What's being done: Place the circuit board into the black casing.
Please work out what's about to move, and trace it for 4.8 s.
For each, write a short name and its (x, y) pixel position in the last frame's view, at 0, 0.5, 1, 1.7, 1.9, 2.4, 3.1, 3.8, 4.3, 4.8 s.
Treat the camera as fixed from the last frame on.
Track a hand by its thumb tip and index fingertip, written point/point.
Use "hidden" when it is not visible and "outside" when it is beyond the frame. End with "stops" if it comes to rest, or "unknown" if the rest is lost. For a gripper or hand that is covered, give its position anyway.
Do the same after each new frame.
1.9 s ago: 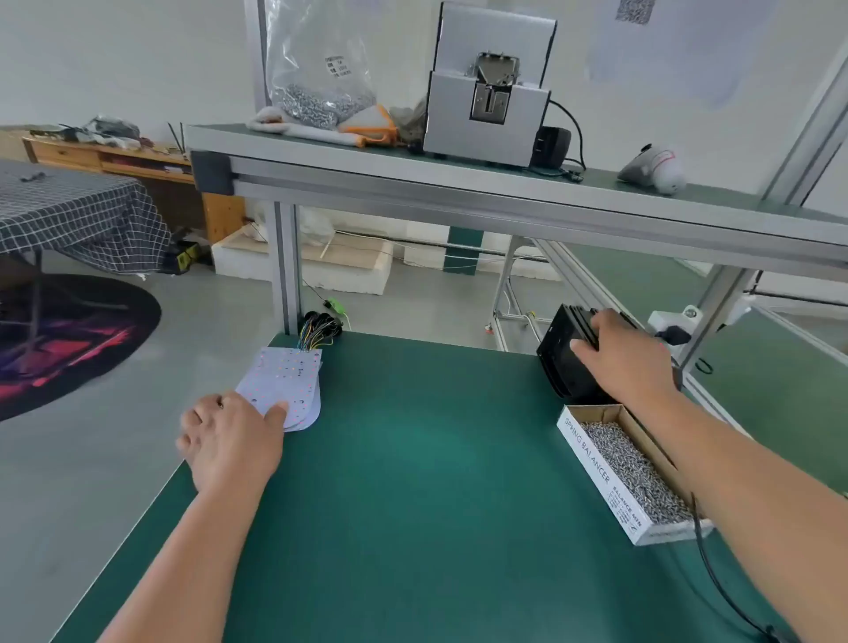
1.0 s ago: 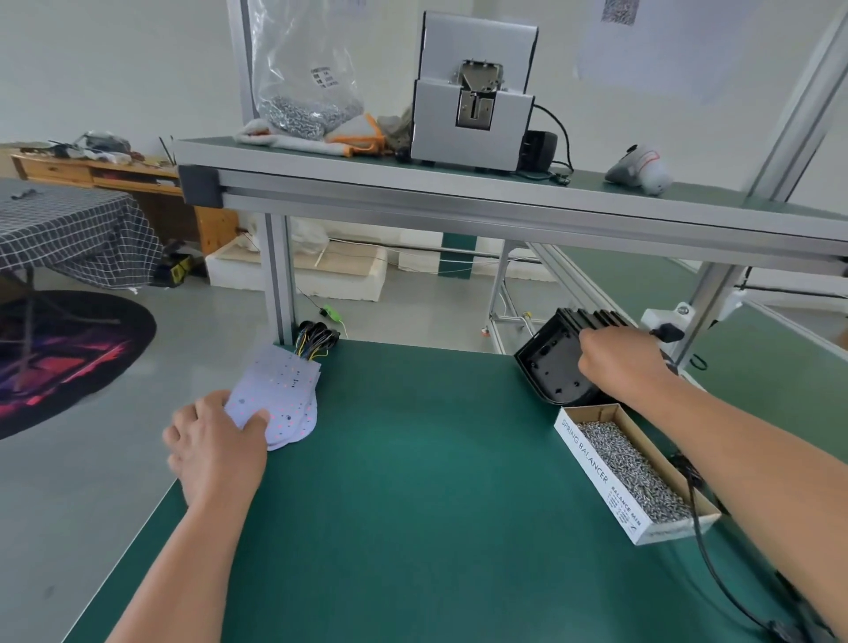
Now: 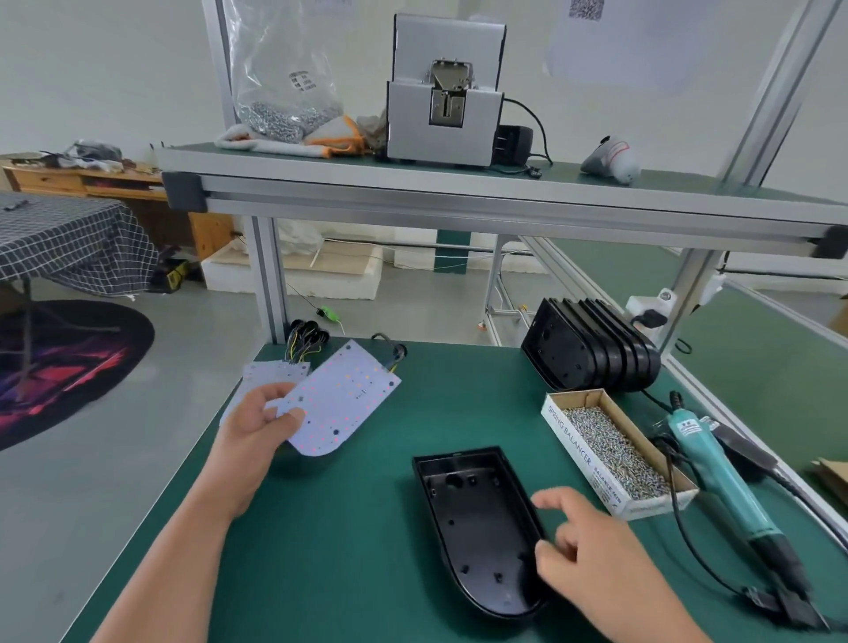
white LED circuit board with cable: (337, 396) (383, 449) (383, 446) (368, 416) (372, 410) (343, 407) (385, 430) (427, 436) (435, 434) (447, 430)
black plastic casing: (480, 530) (471, 558) (471, 558) (471, 558) (471, 558) (471, 558) (471, 558) (471, 558) (478, 553) (482, 549)
left hand: (302, 414)/(298, 393) (349, 472)/(370, 424) (351, 476)/(374, 439) (352, 420)/(371, 414) (355, 418)/(376, 409) (332, 418)/(340, 408) (366, 431)/(383, 428) (408, 438)/(423, 435) (418, 433)/(426, 434) (428, 435)/(440, 431)
right hand: (538, 551)/(525, 507) (514, 532)/(510, 473) (449, 406)/(443, 406) (395, 434)/(396, 438) (411, 432)/(421, 443) (462, 437)/(471, 437) (538, 398)/(527, 403) (529, 442)/(521, 454) (502, 447)/(498, 454) (505, 462)/(500, 451)

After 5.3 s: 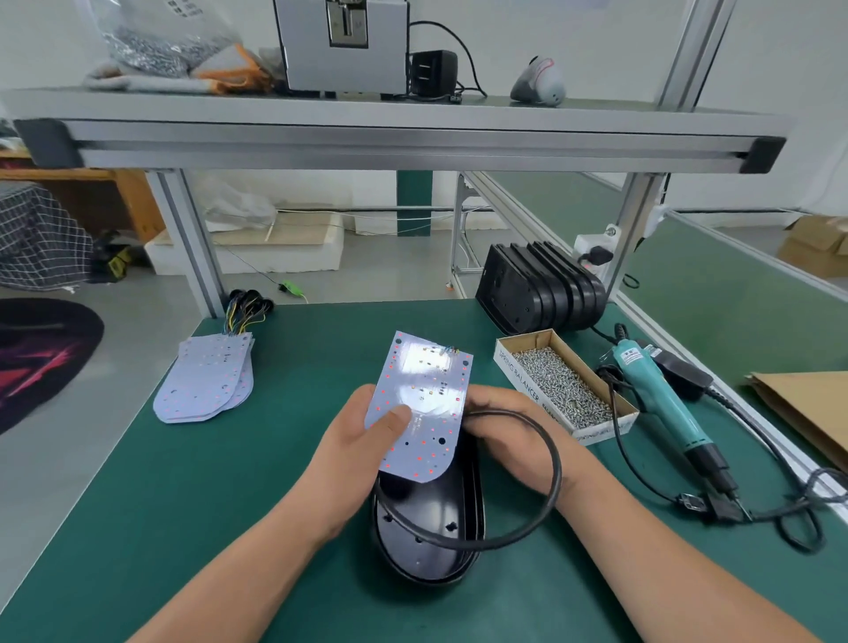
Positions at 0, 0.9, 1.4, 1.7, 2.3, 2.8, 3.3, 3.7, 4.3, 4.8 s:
white LED circuit board with cable: (420, 404) (445, 383) (453, 372) (441, 375) (457, 358) (462, 350) (482, 349) (458, 362) (499, 343) (482, 358)
black plastic casing: (428, 504) (423, 492) (438, 489) (446, 491) (442, 478) (455, 457) (473, 455) (462, 475) (479, 451) (479, 464)
left hand: (400, 406)/(409, 406) (364, 364)/(396, 373) (399, 451)/(420, 415) (372, 454)/(404, 439) (374, 435)/(373, 446) (373, 430)/(390, 415) (333, 387)/(322, 414) (339, 363)/(333, 379) (405, 423)/(389, 438) (352, 375)/(348, 395)
right hand: (459, 420)/(432, 401) (468, 386)/(444, 374) (476, 377)/(453, 362) (463, 378)/(441, 368) (475, 363)/(450, 348) (487, 362)/(465, 355) (501, 359)/(480, 357) (477, 370)/(462, 374) (506, 358)/(480, 360) (487, 372)/(468, 374)

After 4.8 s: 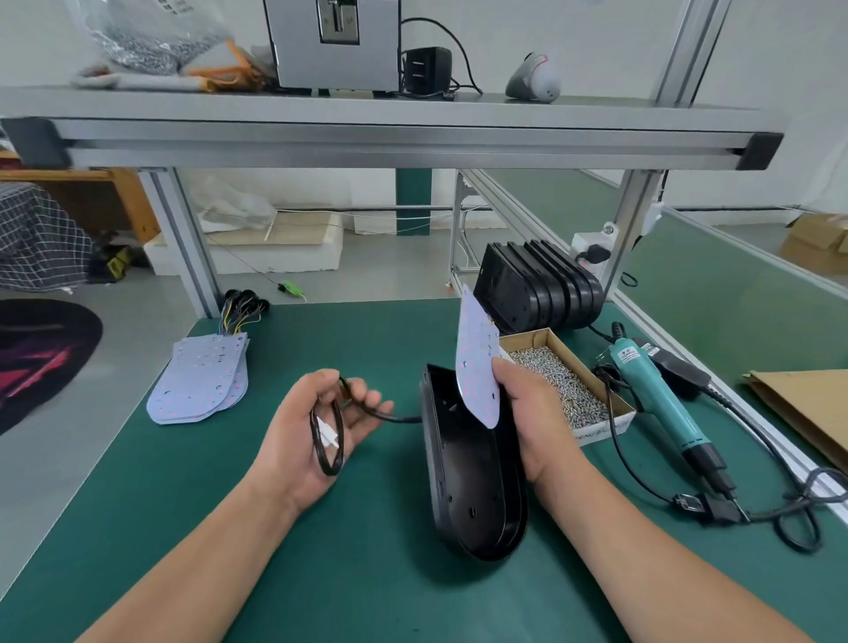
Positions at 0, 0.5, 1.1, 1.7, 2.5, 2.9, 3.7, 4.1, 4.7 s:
white LED circuit board with cable: (477, 358) (461, 378) (468, 391) (469, 425) (439, 454) stops
black plastic casing: (474, 464) (459, 477) (436, 471) (387, 435) (368, 428) (371, 428) (383, 440) stops
left hand: (345, 375)/(340, 396) (400, 436)/(387, 431) (399, 433)/(428, 412) (358, 404)/(377, 383) (329, 379)/(360, 384) (323, 360)/(368, 376) (329, 369)/(359, 386) (322, 367)/(350, 373) (329, 371)/(357, 365)
right hand: (482, 371)/(464, 374) (475, 370)/(469, 369) (479, 373)/(453, 371) (470, 371)/(451, 372) (352, 376)/(351, 355) (352, 372)/(358, 355) (354, 380)/(349, 379) (349, 378)/(353, 367) (356, 377)/(352, 385)

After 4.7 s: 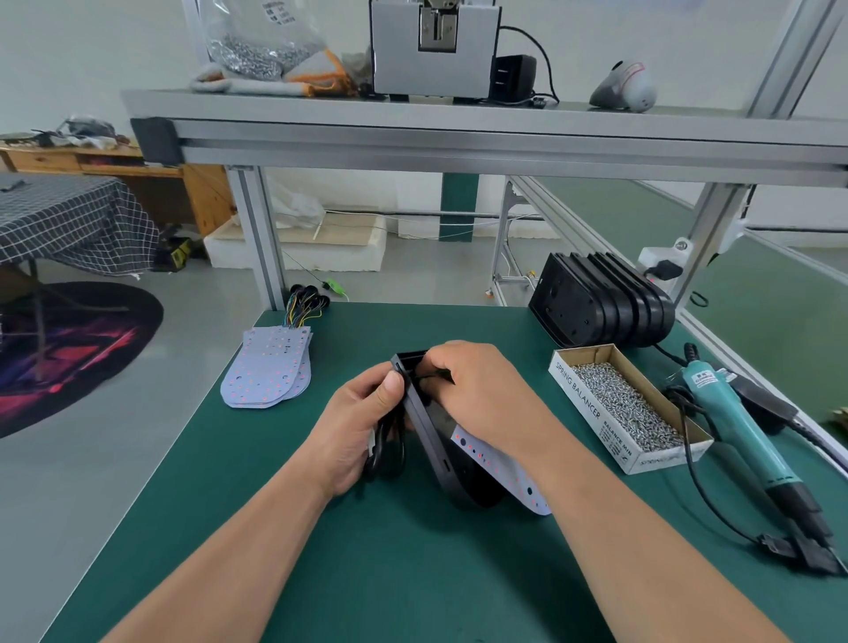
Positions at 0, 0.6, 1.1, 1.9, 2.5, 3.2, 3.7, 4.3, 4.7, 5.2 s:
white LED circuit board with cable: (501, 467) (506, 462) (515, 463) (501, 458) (503, 463) (518, 458) (511, 454) (513, 455) (509, 445) (511, 454)
black plastic casing: (445, 437) (443, 426) (451, 428) (440, 425) (443, 427) (459, 417) (458, 427) (461, 429) (454, 423) (449, 427)
left hand: (405, 370)/(425, 366) (400, 377)/(422, 383) (410, 391)/(419, 388) (418, 372)/(430, 365) (420, 379)/(433, 366) (432, 381)/(426, 382) (430, 390)/(429, 380) (426, 386)/(437, 386) (410, 387)/(416, 372) (438, 376)/(446, 385)
right hand: (424, 377)/(419, 386) (428, 372)/(423, 373) (430, 379)/(424, 372) (428, 378)/(424, 382) (431, 371)/(426, 381) (439, 376)/(428, 381) (433, 385)/(417, 388) (447, 356)/(438, 357) (466, 348)/(472, 356) (464, 370)/(463, 348)

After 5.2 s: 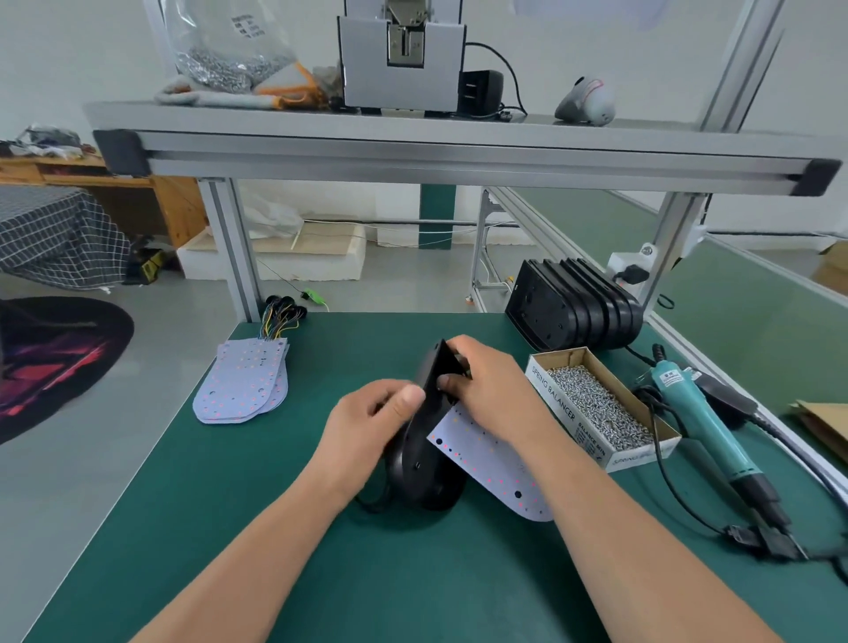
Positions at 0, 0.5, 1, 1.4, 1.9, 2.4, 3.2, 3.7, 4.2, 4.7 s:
white LED circuit board with cable: (490, 459) (519, 480) (511, 466) (485, 443) (475, 442) (477, 448) (478, 459) stops
black plastic casing: (428, 435) (448, 454) (449, 462) (449, 449) (474, 450) (472, 450) (477, 460) stops
left hand: (415, 384)/(424, 393) (419, 424)/(419, 392) (421, 441)/(412, 362) (417, 436)/(413, 364) (434, 420)/(415, 364) (442, 410)/(417, 371) (445, 419)/(443, 388) (445, 426)/(438, 394) (445, 423)/(433, 391) (447, 414)/(436, 389)
right hand: (441, 377)/(440, 356) (474, 412)/(461, 370) (509, 413)/(492, 374) (508, 400)/(495, 369) (500, 391)/(489, 361) (492, 396)/(490, 378) (480, 425)/(458, 405) (494, 403)/(488, 407) (509, 367)/(489, 371) (485, 403)/(483, 390)

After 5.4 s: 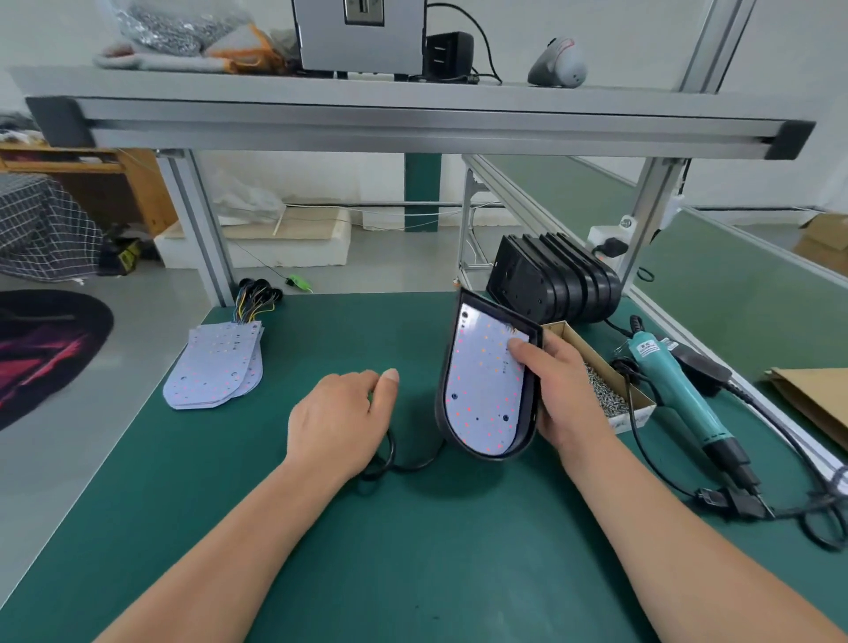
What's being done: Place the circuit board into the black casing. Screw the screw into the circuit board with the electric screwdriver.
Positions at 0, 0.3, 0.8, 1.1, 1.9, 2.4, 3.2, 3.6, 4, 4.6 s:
white LED circuit board with cable: (485, 379) (506, 352) (487, 404) (479, 414) (477, 452) (516, 452) stops
black plastic casing: (488, 378) (504, 350) (483, 402) (473, 413) (464, 450) (479, 456) stops
teal electric screwdriver: (685, 400) (685, 400) (685, 400) (685, 400) (685, 400) (685, 400) (707, 394) (798, 362) (798, 363) (773, 361)
left hand: (387, 369)/(358, 413) (401, 374)/(410, 394) (413, 425)/(405, 430) (388, 475)/(426, 436) (379, 406)/(401, 380) (414, 404)/(412, 370) (557, 392)/(563, 398) (599, 401)/(577, 405) (572, 392)/(573, 399) (564, 386)/(583, 396)
right hand: (509, 347)/(502, 334) (527, 336)/(517, 318) (491, 354)/(479, 343) (484, 365)/(470, 350) (473, 395)/(490, 395) (522, 351)/(529, 349) (692, 393)/(691, 410) (771, 356)/(760, 356) (771, 356)/(759, 350) (744, 361)/(727, 354)

